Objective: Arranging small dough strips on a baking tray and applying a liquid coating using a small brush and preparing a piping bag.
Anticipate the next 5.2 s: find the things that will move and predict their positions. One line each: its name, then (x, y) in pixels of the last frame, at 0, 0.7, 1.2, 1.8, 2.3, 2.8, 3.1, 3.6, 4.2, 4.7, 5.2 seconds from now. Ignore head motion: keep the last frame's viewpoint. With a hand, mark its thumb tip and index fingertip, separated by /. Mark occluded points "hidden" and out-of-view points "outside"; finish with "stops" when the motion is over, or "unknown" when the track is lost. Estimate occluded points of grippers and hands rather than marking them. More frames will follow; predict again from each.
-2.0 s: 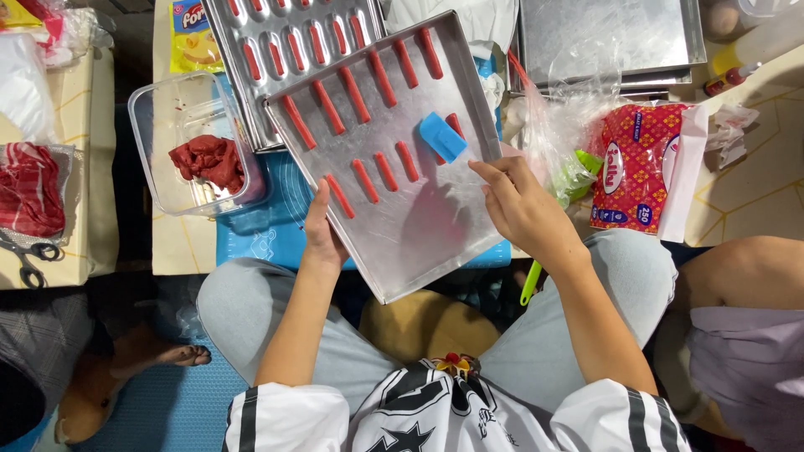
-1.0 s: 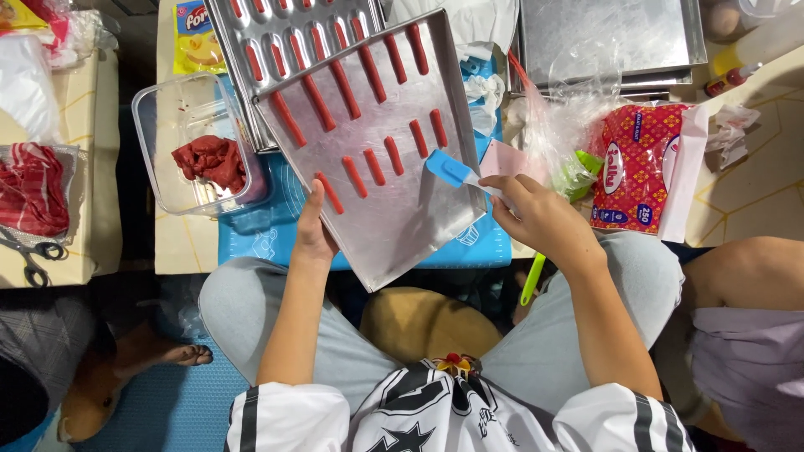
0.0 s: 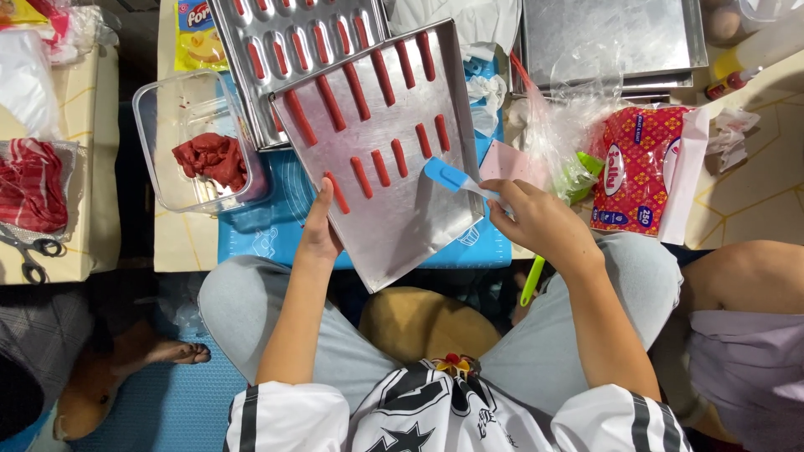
flat metal baking tray with red dough strips: (389, 154) (403, 173) (413, 174) (425, 197) (428, 199) (418, 181) (407, 166) (402, 161) (402, 148) stops
blue silicone spatula with clear handle: (476, 188) (504, 168) (507, 144) (504, 179) (504, 178) (515, 167) (517, 148) (540, 130) (430, 182) (449, 169) (437, 173)
left hand: (321, 186)/(345, 171) (332, 186)/(357, 177) (336, 183)/(361, 177) (344, 188)/(367, 186) (347, 192)/(367, 187) (327, 177)/(356, 171) (309, 171)/(342, 160) (306, 175)/(340, 164) (315, 183)/(339, 166) stops
right hand: (494, 204)/(490, 188) (516, 189)/(514, 169) (549, 197)/(540, 182) (540, 186)/(515, 180) (539, 192)/(510, 185) (601, 169)/(574, 179) (596, 166)/(571, 163) (544, 184)/(567, 119) (465, 229)/(445, 183) (476, 222)/(465, 174) (466, 224)/(452, 177)

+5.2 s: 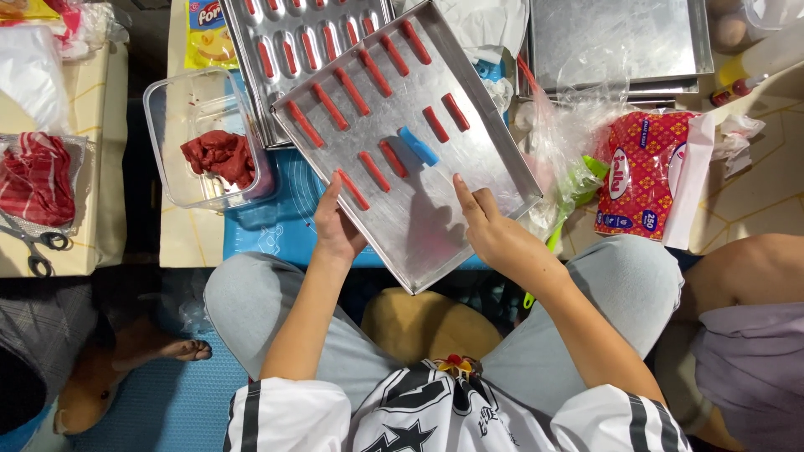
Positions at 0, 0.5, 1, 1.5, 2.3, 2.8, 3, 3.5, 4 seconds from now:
flat metal baking tray with red dough strips: (412, 146) (414, 146) (416, 149) (413, 151) (406, 147) (409, 152) (410, 159) (411, 164) (413, 166)
blue silicone spatula with clear handle: (447, 172) (453, 168) (451, 167) (468, 161) (470, 176) (469, 179) (467, 174) (479, 173) (485, 182)
right hand: (475, 223)/(462, 176) (486, 216)/(476, 174) (477, 212)/(468, 167) (488, 218)/(478, 166) (493, 213)/(479, 178) (497, 210)/(481, 181) (500, 212)/(478, 182) (514, 212)/(496, 202) (513, 211)/(496, 206)

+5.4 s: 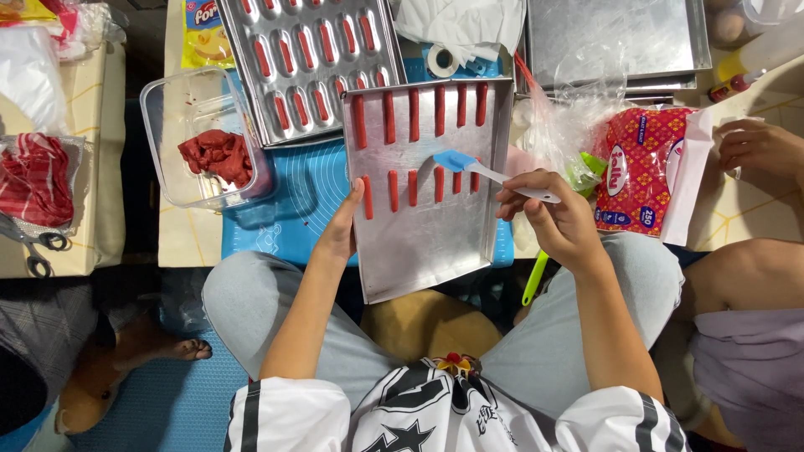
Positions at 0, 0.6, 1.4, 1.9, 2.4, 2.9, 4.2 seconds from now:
flat metal baking tray with red dough strips: (427, 186) (407, 160) (413, 164) (423, 177) (428, 167) (416, 148) (419, 139)
blue silicone spatula with clear handle: (490, 173) (491, 199) (488, 194) (473, 214) (516, 151) (449, 183) (445, 178)
left hand: (347, 186)/(371, 183) (313, 168)/(344, 153) (321, 172)/(349, 161) (340, 176)/(366, 168) (328, 175)/(366, 169) (371, 199)/(380, 190) (367, 196)/(374, 182)
right hand: (530, 200)/(507, 185) (533, 210)/(511, 200) (525, 209)/(502, 199) (502, 223)/(483, 215) (586, 194)/(570, 177) (488, 211)/(464, 179) (480, 218)/(477, 201)

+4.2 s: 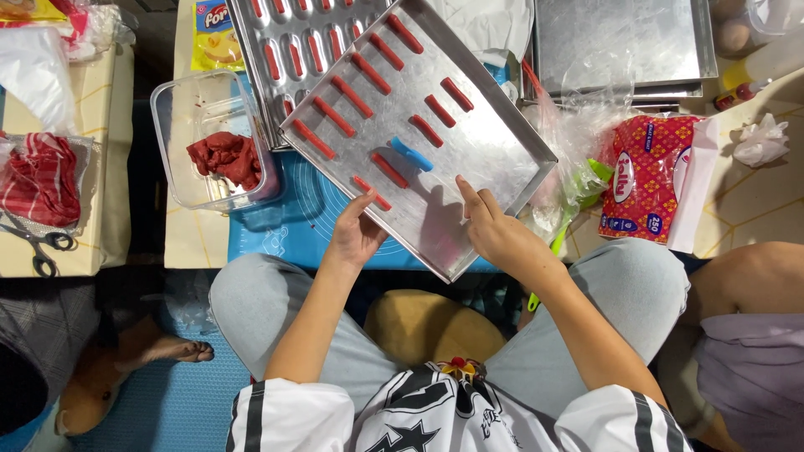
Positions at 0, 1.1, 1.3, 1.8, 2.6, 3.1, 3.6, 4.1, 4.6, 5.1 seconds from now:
flat metal baking tray with red dough strips: (421, 141) (421, 138) (420, 138) (419, 140) (428, 169) (441, 184) stops
blue silicone spatula with clear handle: (447, 180) (461, 185) (467, 185) (476, 181) (463, 179) (500, 188) (464, 209) (480, 195) stops
left hand: (369, 197)/(376, 183) (360, 192)/(370, 182) (359, 192)/(369, 182) (358, 190)/(369, 179) (362, 182)/(381, 174) (379, 192)/(392, 188) (387, 190)/(403, 186) (377, 193)/(393, 192) stops
right hand: (482, 220)/(480, 203) (502, 204)/(478, 180) (510, 204)/(485, 182) (515, 203)/(493, 184) (504, 210)/(478, 186) (532, 242)/(517, 230) (472, 248)/(476, 244) (495, 241)/(491, 231) (497, 237)/(487, 210) (500, 237)/(484, 211)

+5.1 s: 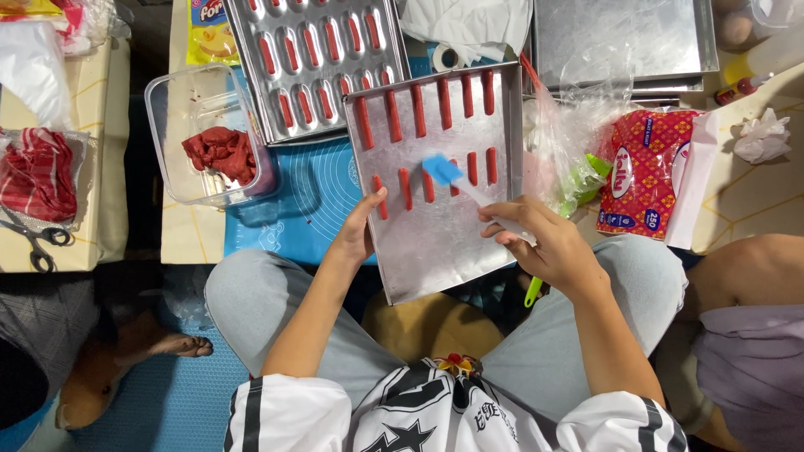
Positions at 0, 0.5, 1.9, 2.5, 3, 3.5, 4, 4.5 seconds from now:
flat metal baking tray with red dough strips: (441, 182) (420, 165) (423, 165) (430, 172) (436, 183) (436, 183) (415, 158) (419, 158)
blue silicone spatula with clear handle: (475, 193) (474, 200) (473, 214) (486, 207) (483, 209) (487, 211) (444, 231) (444, 223)
left hand: (378, 192)/(391, 189) (354, 181)/(370, 173) (353, 181)/(372, 175) (355, 182)/(372, 176) (367, 187)/(381, 182) (360, 187)/(376, 182) (333, 172)/(361, 161) (350, 177)/(376, 169)
right hand: (499, 234)/(483, 209) (502, 250)/(485, 222) (505, 241)/(490, 225) (530, 223)/(510, 213) (523, 224)/(503, 215) (539, 223)/(514, 215) (473, 261)/(465, 244) (475, 255)/(460, 243)

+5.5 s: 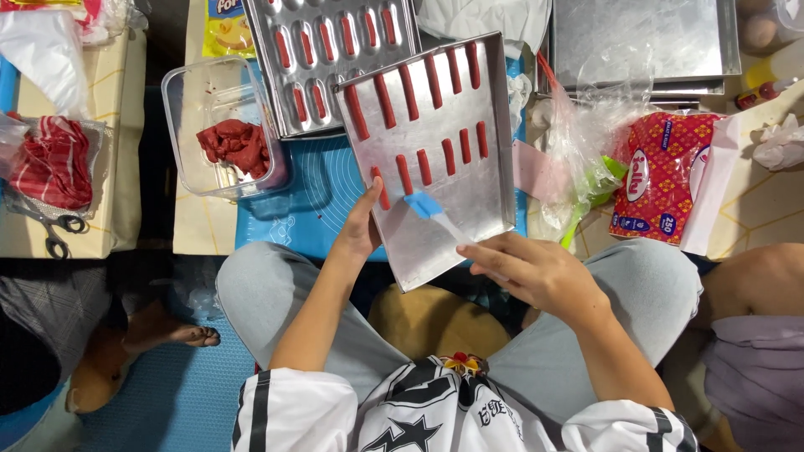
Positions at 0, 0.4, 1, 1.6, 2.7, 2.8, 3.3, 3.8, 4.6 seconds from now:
flat metal baking tray with red dough strips: (435, 161) (435, 162) (460, 203) (463, 209) (453, 200) (449, 191) (448, 185) (454, 191) (185, 107)
blue silicone spatula with clear handle: (451, 227) (448, 235) (481, 205) (476, 208) (468, 219) (447, 242) (429, 256) (429, 253) (507, 178)
left hand: (372, 177)/(398, 176) (367, 174)/(396, 173) (385, 189)/(404, 186) (409, 187)/(414, 217) (380, 174)/(407, 199) (368, 171)/(405, 186) (369, 175)/(402, 178) (370, 177)/(402, 180) (106, 211)/(103, 153)
right hand: (477, 259)/(459, 247) (471, 265)/(455, 257) (516, 240)/(497, 226) (523, 236)/(497, 217) (509, 245)/(493, 235) (483, 276)/(464, 266) (462, 294)/(440, 284) (464, 286)/(440, 279) (533, 204)/(532, 191)

